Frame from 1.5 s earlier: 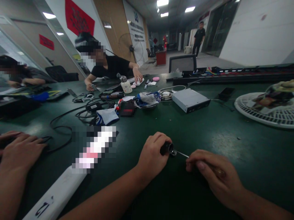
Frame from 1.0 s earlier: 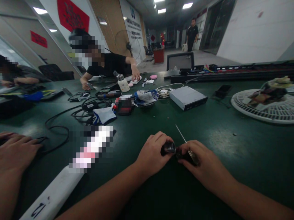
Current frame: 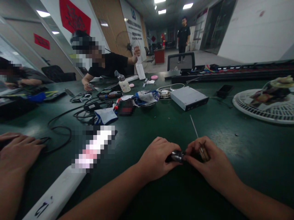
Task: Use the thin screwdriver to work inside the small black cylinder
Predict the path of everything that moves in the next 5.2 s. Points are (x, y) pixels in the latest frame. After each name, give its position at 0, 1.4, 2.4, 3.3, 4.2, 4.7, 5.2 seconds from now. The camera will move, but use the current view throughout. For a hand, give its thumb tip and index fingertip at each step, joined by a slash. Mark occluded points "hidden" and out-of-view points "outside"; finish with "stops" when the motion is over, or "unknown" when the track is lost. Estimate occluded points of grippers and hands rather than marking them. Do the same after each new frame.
small black cylinder: (176, 156) (173, 154) (166, 146) (167, 149) (168, 151) (167, 150) (169, 152)
thin screwdriver with amber handle: (199, 141) (196, 145) (196, 158) (197, 162) (200, 166) (196, 159) (199, 158)
left hand: (181, 164)/(180, 154) (175, 157)/(180, 149) (165, 147)/(166, 143) (166, 149)/(168, 146) (167, 151)/(168, 149) (167, 150)/(167, 150) (168, 151)/(169, 152)
right hand: (186, 155)/(196, 152) (187, 154)/(189, 152) (195, 160)/(187, 163) (198, 165)/(189, 167) (197, 166)/(189, 171) (195, 159)/(188, 166) (197, 153)/(189, 165)

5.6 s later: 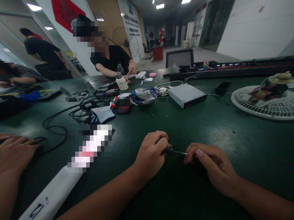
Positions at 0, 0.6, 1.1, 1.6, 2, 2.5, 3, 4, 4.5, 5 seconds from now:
small black cylinder: (167, 149) (163, 143) (170, 148) (173, 155) (168, 147) (164, 145) (166, 146) (167, 143) (177, 157) (163, 142)
thin screwdriver with amber handle: (196, 156) (186, 150) (200, 144) (197, 144) (198, 144) (193, 154) (194, 152) (196, 143) (193, 144) (197, 153)
small round metal disc: hidden hidden (181, 147) hidden hidden hidden hidden (181, 148) (180, 152) (178, 156)
left hand: (163, 146)/(166, 149) (158, 144)/(164, 140) (166, 150)/(173, 143) (175, 157)/(179, 151) (167, 149)/(171, 143) (162, 146)/(166, 143) (163, 148)/(168, 145) (164, 146)/(170, 140) (174, 156)/(182, 152) (163, 144)/(167, 138)
right hand: (194, 150)/(188, 163) (185, 157)/(177, 158) (186, 152)/(191, 152) (184, 156)/(190, 153) (194, 146)/(183, 143) (188, 152)/(180, 156) (188, 145)/(183, 156) (185, 150)/(186, 148) (184, 155)/(184, 149) (192, 154)/(188, 152)

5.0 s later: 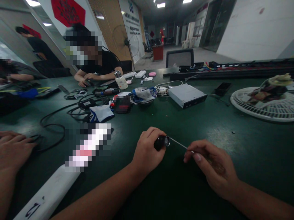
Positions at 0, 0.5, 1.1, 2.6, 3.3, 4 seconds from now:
thin screwdriver with amber handle: (196, 154) (193, 158) (183, 150) (192, 155) (192, 156) (187, 146)
right hand: (191, 154)/(187, 153) (188, 154)/(186, 160) (183, 165)/(178, 160) (192, 158)/(182, 155) (188, 153)/(180, 157) (186, 155)/(181, 153)

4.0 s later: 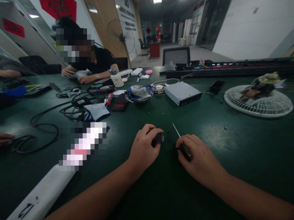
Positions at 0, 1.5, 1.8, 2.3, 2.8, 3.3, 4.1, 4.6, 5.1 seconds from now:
small black cylinder: (158, 139) (169, 149) (171, 152) (160, 139) (163, 143) (163, 142) (161, 140) (171, 149) (170, 148)
thin screwdriver with amber handle: (182, 142) (187, 142) (186, 142) (195, 145) (193, 147) (191, 144) (185, 140) (190, 141) (195, 141)
left hand: (156, 140)/(163, 132) (171, 153)/(175, 143) (172, 155)/(177, 146) (160, 141)/(164, 134) (162, 144)/(168, 138) (161, 143)/(168, 138) (160, 141)/(166, 135) (172, 152)/(177, 145) (174, 155)/(177, 143)
right hand: (181, 150)/(177, 149) (180, 153)/(184, 156) (179, 153)/(182, 155) (192, 149)/(187, 146) (194, 150)/(184, 150) (192, 145)/(182, 147) (182, 150)/(181, 150) (180, 151)/(186, 152) (181, 149)/(191, 152)

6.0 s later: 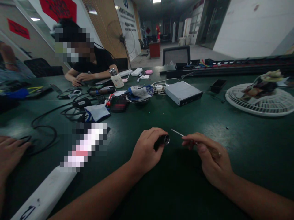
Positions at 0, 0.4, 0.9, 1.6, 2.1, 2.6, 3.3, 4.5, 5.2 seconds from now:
small black cylinder: (163, 141) (161, 141) (164, 145) (156, 138) (169, 148) (168, 148) (172, 157) (163, 145) (157, 137)
thin screwdriver with amber handle: (195, 142) (190, 152) (191, 154) (176, 153) (196, 139) (198, 136) (189, 137) (192, 156) (197, 149)
small round metal disc: hidden hidden (170, 153) (171, 151) (174, 150) (178, 149) hidden hidden (178, 210)
left hand: (163, 143)/(168, 136) (162, 143)/(167, 138) (163, 145)/(170, 141) (156, 140)/(158, 133) (171, 153)/(174, 144) (172, 152)/(174, 144) (173, 157)/(179, 155) (163, 148)/(168, 142) (158, 141)/(161, 132)
right hand: (195, 144)/(184, 142) (184, 151)/(179, 157) (185, 152)/(180, 158) (178, 164)/(174, 169) (182, 149)/(192, 151) (182, 149)/(194, 150) (177, 154)/(184, 147) (191, 155)/(182, 162) (191, 160)/(183, 160)

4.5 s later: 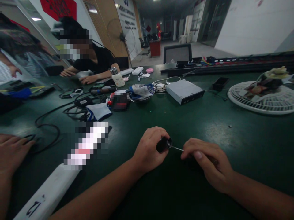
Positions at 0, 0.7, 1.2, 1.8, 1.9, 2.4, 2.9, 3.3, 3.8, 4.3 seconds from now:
small black cylinder: (164, 144) (159, 136) (155, 130) (168, 140) (170, 144) (172, 150) (160, 135) (161, 138) (161, 137) (159, 134)
thin screwdriver with amber handle: (193, 155) (198, 147) (178, 165) (196, 138) (201, 138) (196, 135) (196, 143) (190, 147) (191, 144) (198, 136)
small round metal disc: hidden (180, 207) (178, 173) (177, 148) hidden hidden hidden hidden hidden (171, 147)
left hand: (164, 146)/(169, 140) (159, 140)/(162, 130) (157, 133)/(158, 122) (168, 144)/(169, 130) (170, 148)/(170, 138) (174, 155)/(173, 149) (160, 139)/(161, 132) (162, 140)/(164, 134) (162, 140)/(164, 134) (158, 137)/(161, 130)
right hand: (193, 153)/(183, 160) (192, 158)/(185, 158) (178, 188)/(181, 193) (184, 151)/(193, 150) (184, 148)/(195, 148) (181, 151)/(192, 146) (202, 144)/(186, 143) (189, 145)/(180, 149) (189, 142)/(181, 147) (189, 141)/(181, 139)

